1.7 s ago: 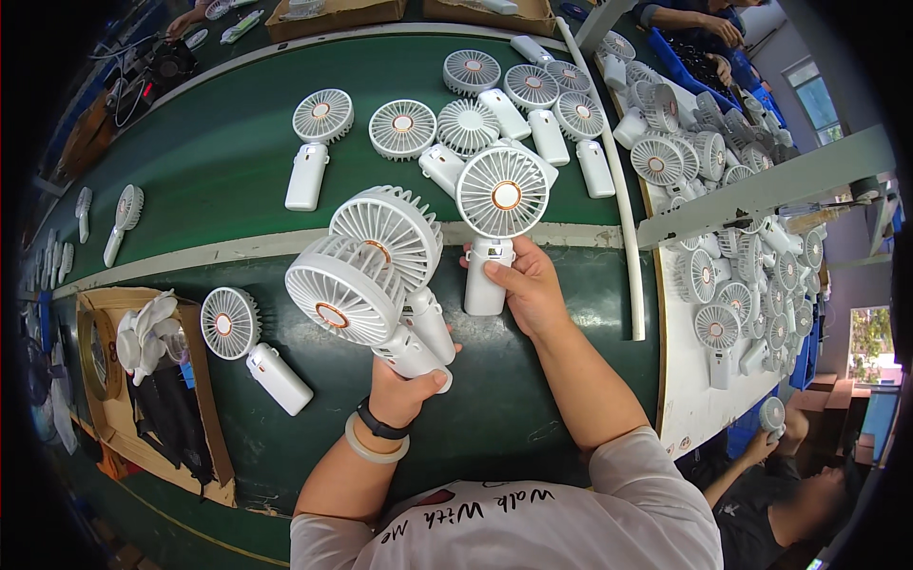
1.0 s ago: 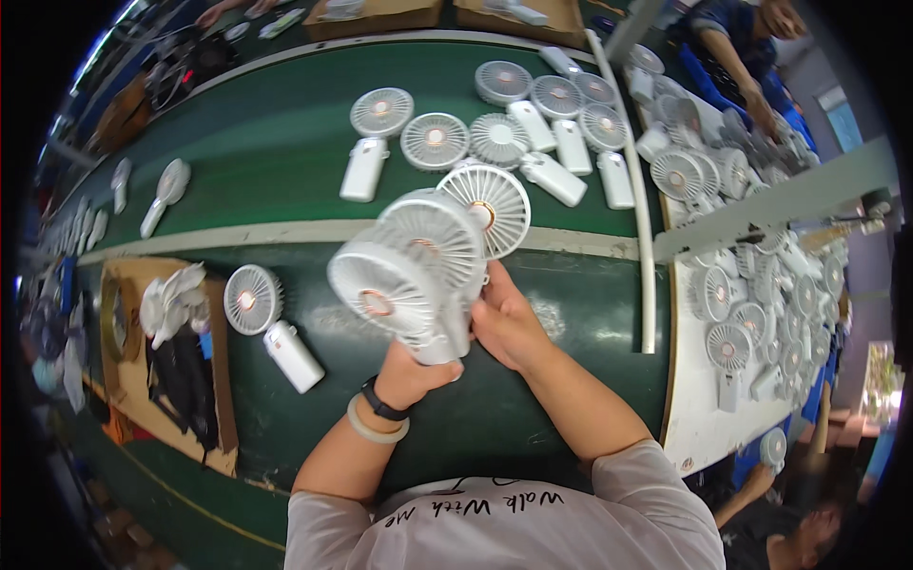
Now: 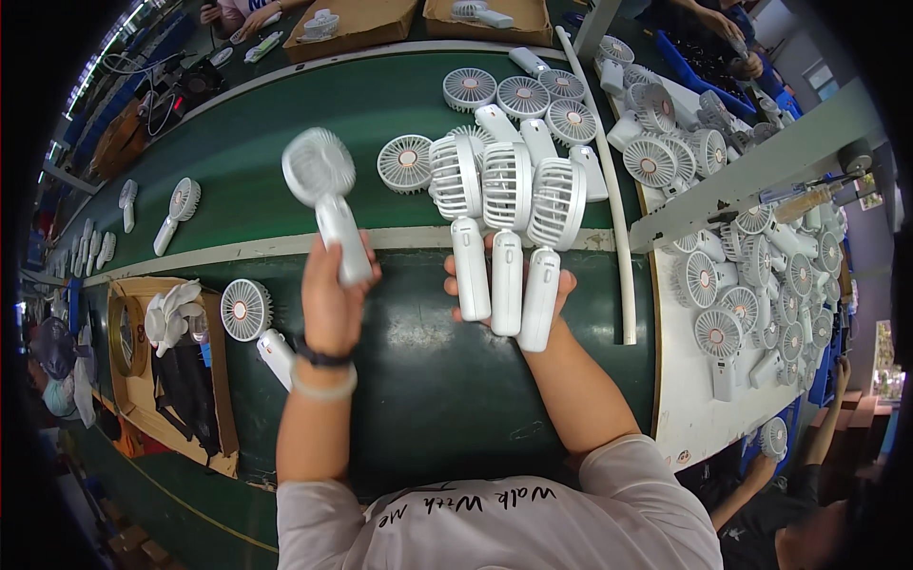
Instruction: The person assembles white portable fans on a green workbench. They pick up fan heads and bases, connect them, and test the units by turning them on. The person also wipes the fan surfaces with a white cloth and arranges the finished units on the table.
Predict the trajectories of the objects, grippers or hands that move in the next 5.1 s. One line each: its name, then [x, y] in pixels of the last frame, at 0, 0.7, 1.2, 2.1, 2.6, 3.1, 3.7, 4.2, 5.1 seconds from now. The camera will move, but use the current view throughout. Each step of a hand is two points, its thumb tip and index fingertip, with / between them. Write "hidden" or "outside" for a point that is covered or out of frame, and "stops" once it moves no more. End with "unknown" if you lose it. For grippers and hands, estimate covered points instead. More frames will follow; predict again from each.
pair of white portable fans: [529, 235] [555, 298] [763, 370] [788, 337] hidden hidden hidden hidden hidden
white portable fan: [461, 218] [498, 268] [772, 325] hidden hidden hidden hidden hidden hidden
white portable fan: [328, 197] [349, 303] [324, 308] stops
white portable fan: hidden hidden hidden hidden [613, 240] outside outside hidden hidden
white portable fan: [411, 167] [411, 167] [411, 167] [411, 167] [411, 167] [411, 167] [439, 195] [432, 247] [413, 282]
left hand: [333, 240]/[348, 221] [378, 364]/[354, 323] [499, 423]/[507, 384] [439, 344]/[429, 302] [459, 355]/[447, 308] [475, 365]/[467, 318] [476, 364]/[464, 316] [414, 318]/[449, 289] [422, 320]/[422, 296]
right hand: [578, 276]/[486, 239] [577, 366]/[508, 294] [722, 404]/[733, 366] [789, 368]/[795, 358] [617, 313]/[619, 291] [503, 51]/[522, 23] [459, 240]/[471, 199] [463, 268]/[429, 266] [470, 263]/[463, 246]

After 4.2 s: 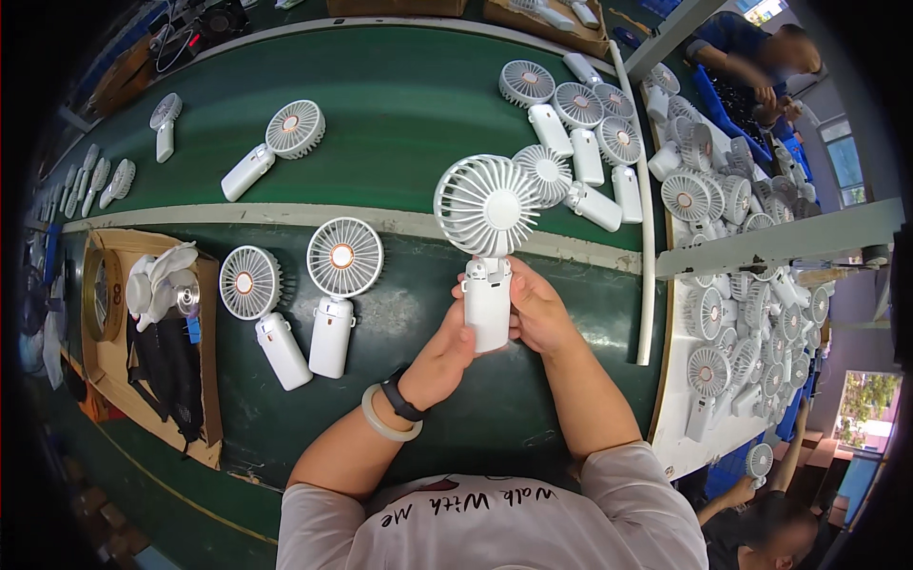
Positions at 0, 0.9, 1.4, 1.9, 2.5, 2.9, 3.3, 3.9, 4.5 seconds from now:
white portable fan: [488, 245] [456, 277] [467, 280] [473, 283] [472, 282] [466, 280] [434, 267] [428, 268] [407, 276]
white portable fan: [562, 187] [562, 187] [564, 195] [581, 296] [592, 303] [580, 272] [541, 230] [534, 241] [531, 241]
left hand: [462, 319]/[493, 290] [463, 320]/[460, 293] [475, 319]/[472, 294] [476, 320]/[475, 289] [479, 319]/[475, 288] [474, 316]/[470, 283] [449, 304]/[439, 272] [476, 337]/[459, 302] [470, 341]/[455, 312]
right hand: [521, 274]/[474, 263] [515, 267]/[511, 248] [591, 237]/[604, 200] [616, 331]/[629, 306] [629, 328]/[610, 316] [576, 324]/[604, 286] [537, 279]/[531, 245] [520, 279]/[520, 251] [519, 278]/[519, 249]

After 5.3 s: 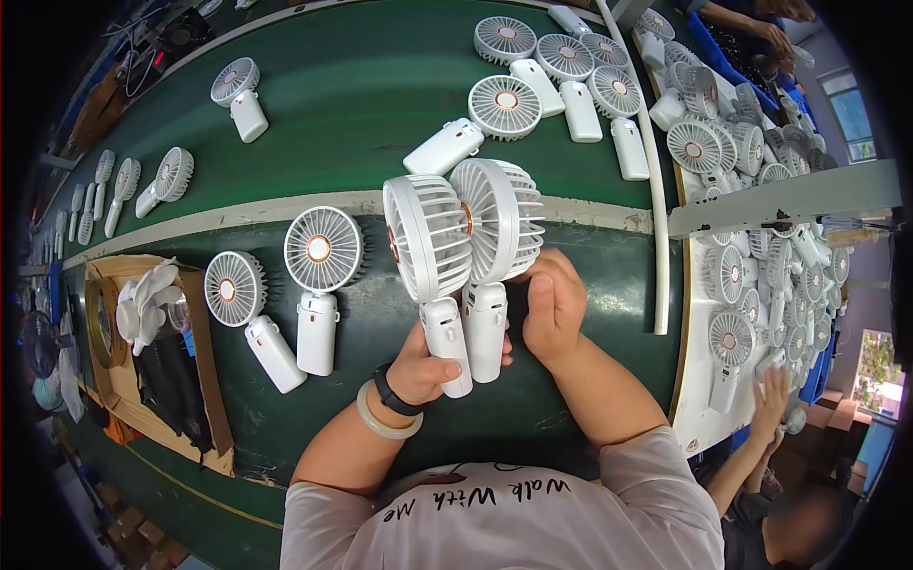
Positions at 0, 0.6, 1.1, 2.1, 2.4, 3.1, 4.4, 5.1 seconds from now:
white portable fan: [321, 282] [321, 282] [321, 282] [321, 282] [321, 282] [321, 282] [321, 282] [405, 281]
white portable fan: [434, 275] [513, 328] [493, 322] [382, 265] [398, 263] [395, 270] [573, 290] [653, 328]
white portable fan: [494, 259] [582, 283] [545, 259] [427, 225] [449, 236] [444, 239] [520, 270] [606, 303]
white portable fan: [478, 123] [478, 123] [467, 119] [545, 192] [537, 210] [526, 216] [468, 270] [563, 303]
left hand: [463, 368]/[480, 273] [504, 400]/[515, 316] [499, 378]/[501, 310] [451, 332]/[438, 262] [450, 347]/[452, 271] [462, 350]/[445, 267] [489, 417]/[464, 326] [384, 330]/[412, 293]
right hand: [532, 275]/[513, 269] [511, 243]/[504, 233] [422, 164]/[428, 136] [592, 226]/[533, 226] [543, 250]/[521, 222] [512, 265]/[514, 220] [584, 349]/[483, 279] [668, 382]/[567, 307]

